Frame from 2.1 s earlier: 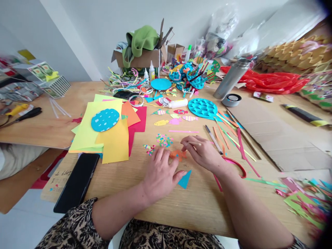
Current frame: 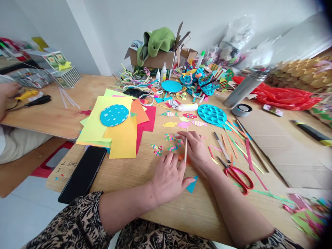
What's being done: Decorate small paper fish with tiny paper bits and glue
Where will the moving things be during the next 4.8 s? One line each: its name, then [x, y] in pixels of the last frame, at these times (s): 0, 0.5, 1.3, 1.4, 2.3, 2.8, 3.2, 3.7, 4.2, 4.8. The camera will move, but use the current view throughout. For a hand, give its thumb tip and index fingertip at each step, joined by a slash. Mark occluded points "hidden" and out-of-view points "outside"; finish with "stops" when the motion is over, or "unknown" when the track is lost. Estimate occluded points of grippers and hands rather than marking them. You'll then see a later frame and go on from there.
thin wooden stick: [186, 149] [195, 139] [188, 145] [186, 146] [201, 130] [198, 131] [191, 131] [190, 131] [218, 138] [213, 148]
left hand: [195, 180]/[182, 163] [194, 179]/[181, 163] [183, 155]/[174, 144] [184, 156]/[174, 147] [183, 156]/[173, 152] [183, 157]/[173, 150] [182, 157]/[173, 154] [182, 158]/[173, 160] [189, 172]/[181, 170] [190, 180]/[187, 165]
right hand: [182, 138]/[176, 133] [184, 136]/[177, 134] [181, 138]/[174, 135] [181, 138]/[174, 135] [184, 131]/[179, 140] [181, 132]/[176, 140] [177, 132]/[175, 143] [175, 133]/[175, 144] [197, 139]/[194, 153] [197, 148]/[191, 159]

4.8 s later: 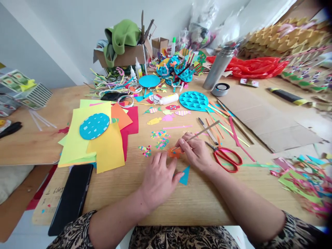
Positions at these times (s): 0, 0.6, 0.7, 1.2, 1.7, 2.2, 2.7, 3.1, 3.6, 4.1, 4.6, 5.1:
thin wooden stick: [195, 136] [193, 137] [194, 137] [194, 137] [193, 137] [195, 140] [195, 141] [195, 140] [196, 132] [199, 131] [179, 119] [171, 122]
right hand: [180, 140]/[178, 152] [179, 141]/[177, 152] [179, 141]/[177, 151] [179, 141]/[178, 153] [178, 142]/[175, 151] [178, 144]/[177, 154] [178, 144]/[180, 155] [178, 143]/[180, 155] [182, 134]/[179, 146] [184, 133]/[180, 144] [165, 125]/[168, 138] [160, 127]/[164, 138]

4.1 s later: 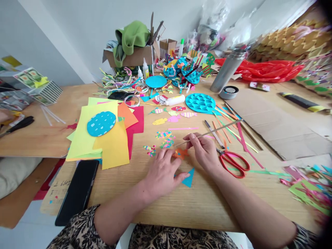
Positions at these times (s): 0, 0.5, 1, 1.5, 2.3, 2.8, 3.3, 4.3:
thin wooden stick: [206, 133] [186, 121] [177, 123] [191, 121] [205, 139] [203, 139] stops
right hand: [190, 134]/[186, 146] [172, 126]/[174, 139] [166, 128]/[170, 139] [177, 124]/[176, 136] [192, 144]/[191, 155] stops

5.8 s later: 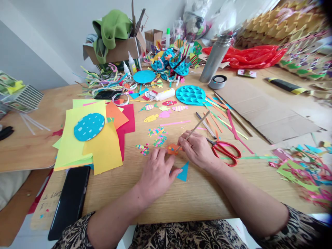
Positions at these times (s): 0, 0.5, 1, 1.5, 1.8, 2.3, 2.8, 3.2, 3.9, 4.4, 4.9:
thin wooden stick: [193, 131] [193, 131] [192, 132] [192, 132] [192, 132] [198, 127] [207, 126] [206, 125] [199, 111] [190, 121] [191, 118]
left hand: [181, 171]/[175, 159] [180, 170]/[173, 160] [180, 171]/[173, 160] [180, 171]/[174, 159] [180, 171]/[177, 154] [180, 170]/[176, 154] [180, 170]/[176, 153] [182, 171]/[173, 160] [181, 170]/[171, 163] stops
right hand: [180, 138]/[182, 149] [180, 138]/[182, 149] [179, 139]/[182, 150] [179, 139]/[183, 150] [179, 138]/[183, 150] [182, 133]/[182, 146] [188, 131]/[185, 142] [186, 128]/[183, 139] [176, 117]/[172, 124] [171, 124]/[170, 129] [173, 123]/[173, 130]

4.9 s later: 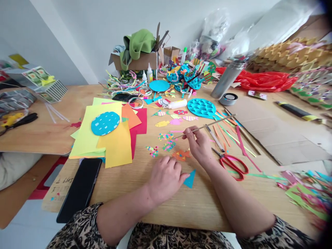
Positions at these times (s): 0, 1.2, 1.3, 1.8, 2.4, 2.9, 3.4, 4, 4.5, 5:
thin wooden stick: [203, 127] [180, 121] [179, 122] [186, 123] [207, 144] [204, 145] stops
left hand: [188, 176]/[178, 169] [188, 175]/[178, 171] [188, 175]/[178, 171] [189, 175]/[178, 170] [186, 173]/[179, 168] [185, 173]/[179, 169] [184, 173]/[178, 169] [185, 173]/[180, 166] [185, 173]/[180, 162] [185, 173]/[180, 162]
right hand: [186, 129]/[184, 136] [168, 128]/[170, 135] [168, 128]/[170, 135] [174, 129]/[176, 138] [188, 149]/[189, 156] stops

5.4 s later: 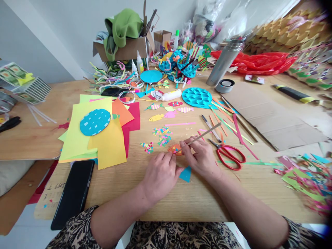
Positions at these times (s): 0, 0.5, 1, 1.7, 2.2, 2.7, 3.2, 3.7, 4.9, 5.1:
thin wooden stick: [198, 138] [197, 138] [207, 133] [208, 124] [188, 117] [188, 118] [195, 116] [206, 124] [203, 129] [203, 129]
right hand: [182, 144]/[183, 153] [181, 143]/[184, 153] [187, 139]/[187, 148] [187, 129]/[185, 139] [176, 123]/[177, 131] [176, 124]/[177, 132] [180, 122]/[181, 130] [189, 129]/[188, 138] [187, 135]/[187, 144] [186, 135]/[187, 144]

